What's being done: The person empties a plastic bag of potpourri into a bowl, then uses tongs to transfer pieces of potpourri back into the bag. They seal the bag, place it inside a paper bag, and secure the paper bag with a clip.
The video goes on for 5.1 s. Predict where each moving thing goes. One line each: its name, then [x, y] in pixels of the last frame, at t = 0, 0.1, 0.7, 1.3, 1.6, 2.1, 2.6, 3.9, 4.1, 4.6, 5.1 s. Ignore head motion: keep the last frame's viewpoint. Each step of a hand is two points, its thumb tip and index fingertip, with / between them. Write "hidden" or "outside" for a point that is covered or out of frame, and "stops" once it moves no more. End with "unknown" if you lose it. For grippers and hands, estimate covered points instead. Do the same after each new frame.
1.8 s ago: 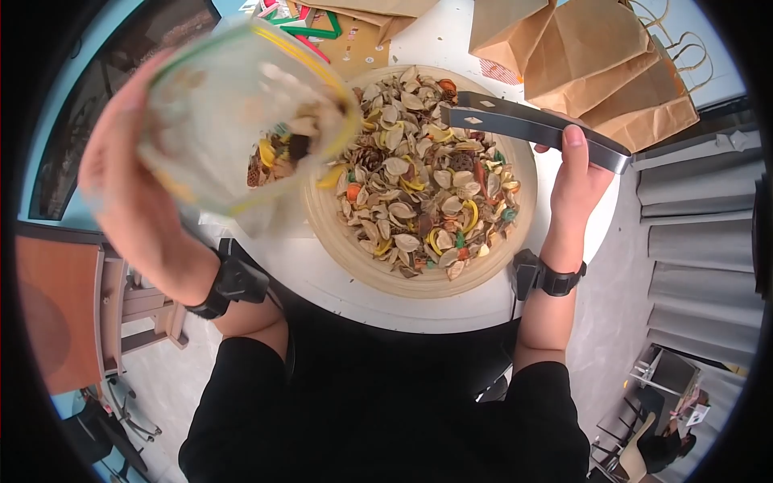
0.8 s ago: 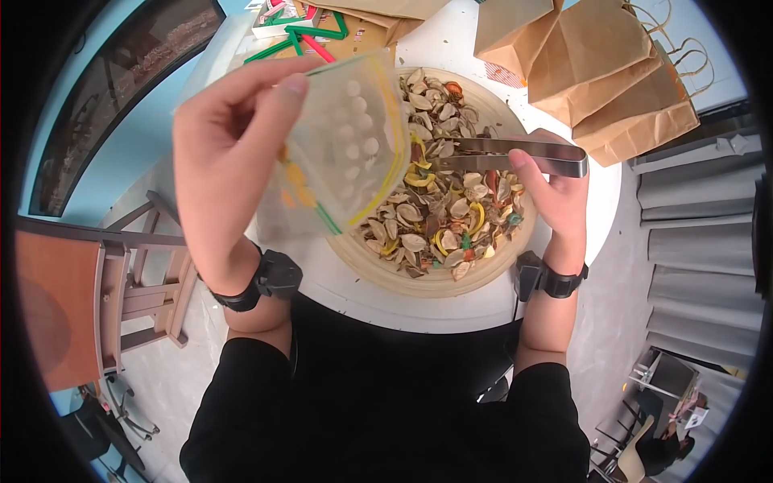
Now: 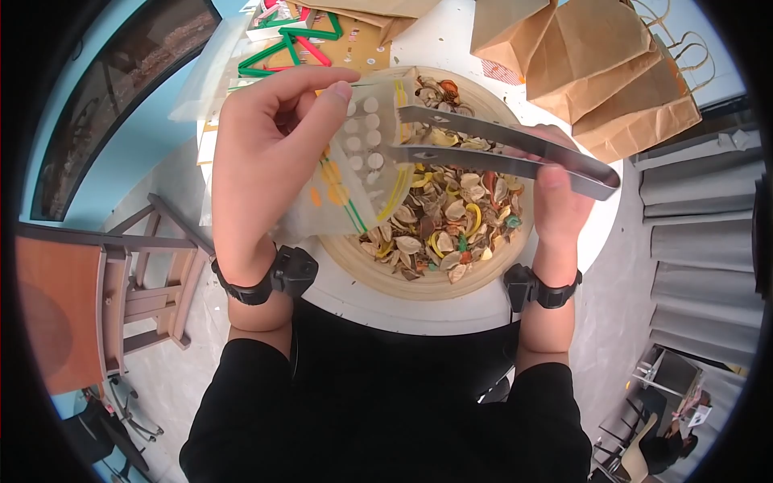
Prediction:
metal tongs: [507, 150] [525, 137] [521, 136] [550, 148] [538, 152] [539, 131] [520, 141] [512, 138] [532, 135] [503, 137] [524, 136]
right hand: [545, 160]/[528, 134] [567, 140]/[551, 121] [534, 126]/[531, 132] [569, 126]/[558, 138] [551, 133]/[545, 147] [598, 133]/[563, 116] [531, 125]/[524, 137] [551, 132]/[521, 128] [573, 124]/[549, 125] [513, 122]/[504, 131] [577, 141]/[545, 120]

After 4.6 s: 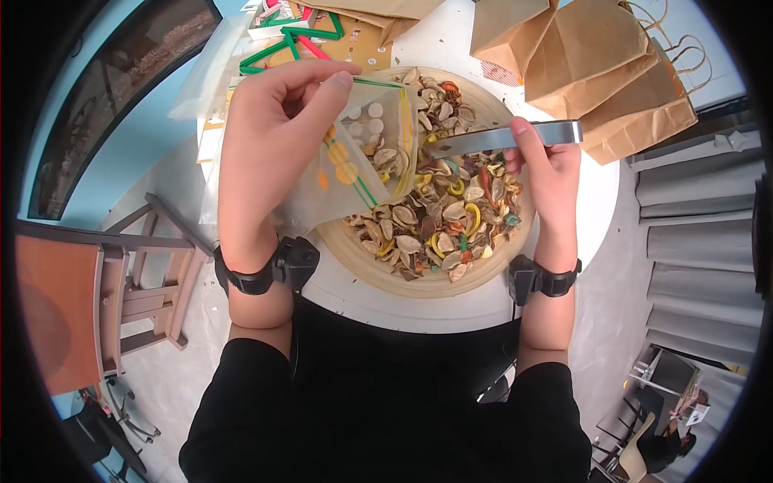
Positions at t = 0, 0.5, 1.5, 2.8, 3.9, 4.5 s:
clear plastic zip bag with orange print: [344, 155] [346, 161] [297, 131] [354, 155] [349, 155] [348, 156]
metal tongs: [505, 138] [527, 137] [530, 165] [520, 140] [529, 146] [509, 138]
left hand: [343, 82]/[352, 81] [343, 93]/[349, 86] [213, 66]/[232, 45] [333, 84]/[348, 74] [326, 79]/[341, 70] [316, 78]/[334, 69]
right hand: [515, 123]/[505, 132] [578, 142]/[547, 122] [540, 151]/[539, 154] [576, 128]/[540, 138] [590, 151]/[543, 130] [524, 122]/[518, 150]

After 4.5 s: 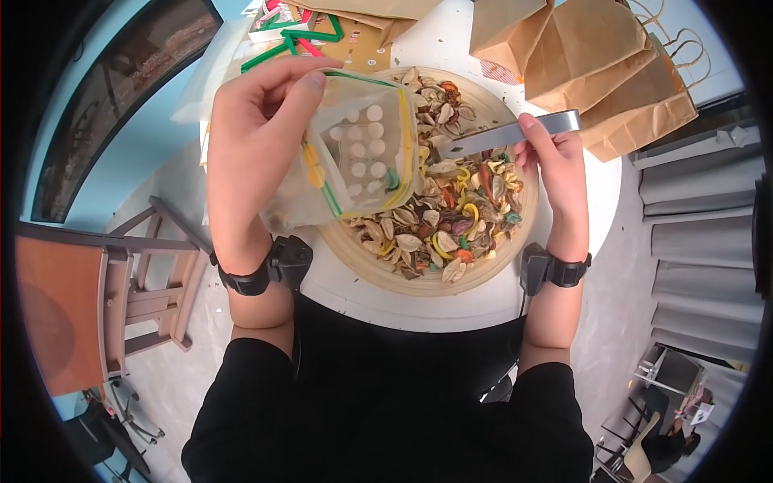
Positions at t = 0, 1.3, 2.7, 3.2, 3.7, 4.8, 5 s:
clear plastic zip bag with orange print: [348, 152] [340, 151] [149, 194] [207, 281] [244, 227] [228, 211] [228, 237]
metal tongs: [507, 134] [507, 135] [571, 122] [533, 133] [517, 127] [515, 133] [513, 134]
right hand: [521, 118]/[517, 146] [518, 120]/[510, 141] [616, 123]/[593, 137] [562, 133]/[547, 152] [541, 122]/[533, 151] [544, 121]/[543, 157] [539, 138]/[557, 178]

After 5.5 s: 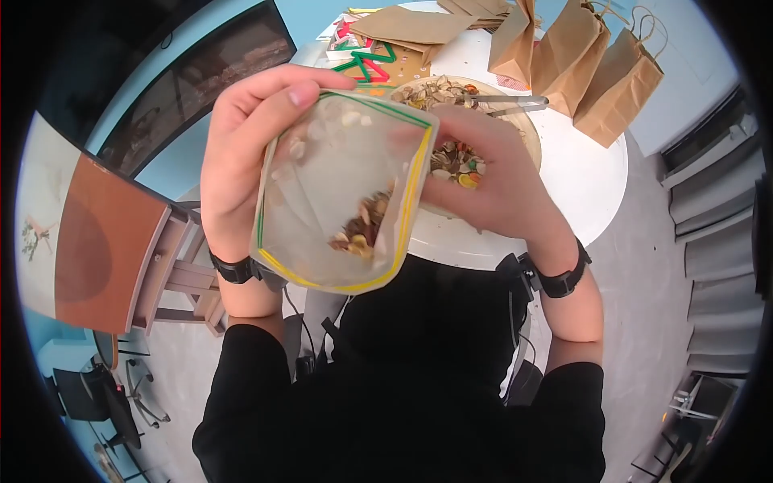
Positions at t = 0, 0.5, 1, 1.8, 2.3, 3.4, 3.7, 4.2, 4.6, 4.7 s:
clear plastic zip bag with orange print: [344, 191] [436, 171] [460, 272] [433, 300] [437, 302] [426, 299] stops
left hand: [303, 89]/[347, 82] [352, 167]/[360, 169] [388, 266]/[377, 269] [427, 294]/[418, 290] [435, 292]/[434, 286] [416, 300]/[415, 294] [416, 297]/[410, 293] [419, 298]/[414, 293] [412, 292]/[407, 290] [411, 294]/[405, 292]
right hand: [413, 181]/[405, 137] [514, 122]/[506, 139] [543, 253]/[537, 262] [434, 259]/[448, 263] [435, 257]/[446, 266] [422, 261]/[433, 270] [427, 265]/[431, 271] [426, 266]/[430, 273] [439, 256]/[443, 262] [444, 260]/[446, 268]

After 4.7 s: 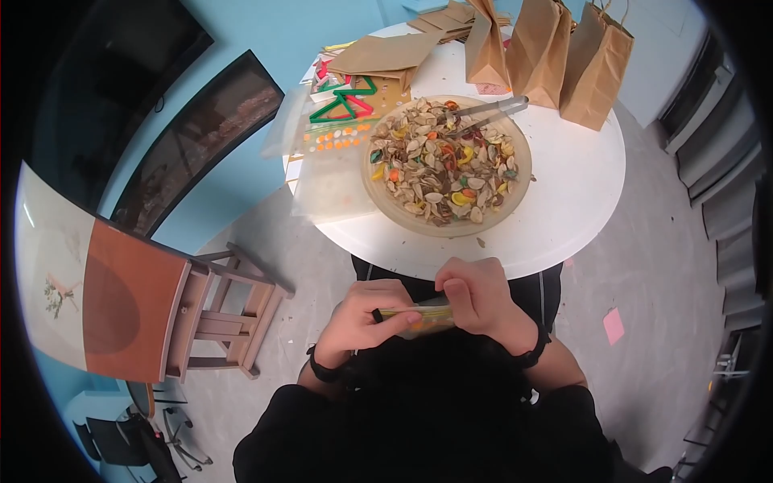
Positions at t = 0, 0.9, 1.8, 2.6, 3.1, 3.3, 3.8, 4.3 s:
clear plastic zip bag with orange print: [431, 318] [431, 312] [419, 316] [404, 313] [395, 295] [389, 282] [394, 276] [394, 277]
left hand: [416, 317]/[410, 316] [403, 308]/[397, 308] [415, 310]/[412, 304] [400, 294]/[400, 293] [379, 270]/[379, 278] [361, 257]/[365, 264] [374, 250]/[375, 249] [381, 249]/[381, 245]
right hand: [439, 281]/[444, 288] [461, 266]/[470, 277] [430, 268]/[440, 279] [420, 299]/[429, 293] [408, 280]/[417, 271] [411, 258]/[417, 253] [405, 253]/[415, 248] [401, 253]/[410, 249]

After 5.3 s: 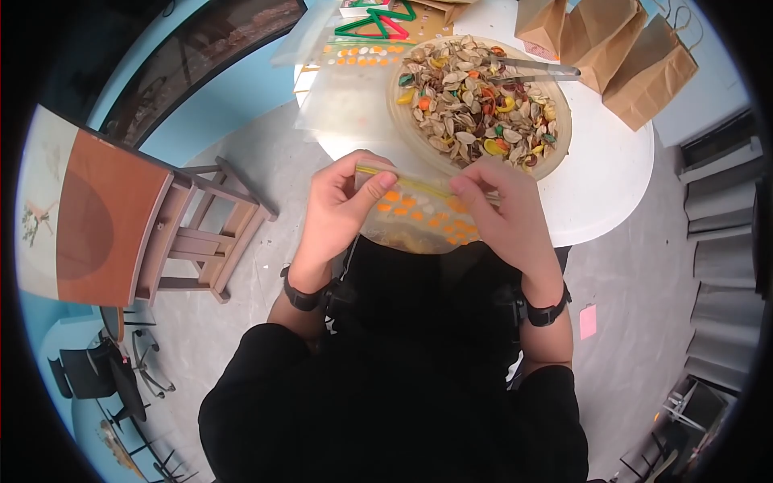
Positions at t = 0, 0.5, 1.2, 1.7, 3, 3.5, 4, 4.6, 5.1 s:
clear plastic zip bag with orange print: [420, 215] [415, 215] [413, 213] [416, 218] [417, 211] [420, 221] [414, 227] [414, 230] [420, 239]
left hand: [395, 177]/[395, 176] [396, 176]/[395, 177] [400, 177]/[402, 172] [398, 180]/[399, 179] [361, 168]/[367, 167] [392, 193]/[391, 193] [396, 199]/[397, 200] [404, 200]/[407, 205] [410, 210]/[403, 224]
right hand: [459, 183]/[466, 187] [441, 191]/[453, 190] [435, 188]/[450, 191] [432, 195]/[454, 196] [477, 208]/[496, 210] [455, 214]/[481, 214] [436, 216]/[462, 218] [424, 224]/[452, 217] [418, 231]/[447, 229]

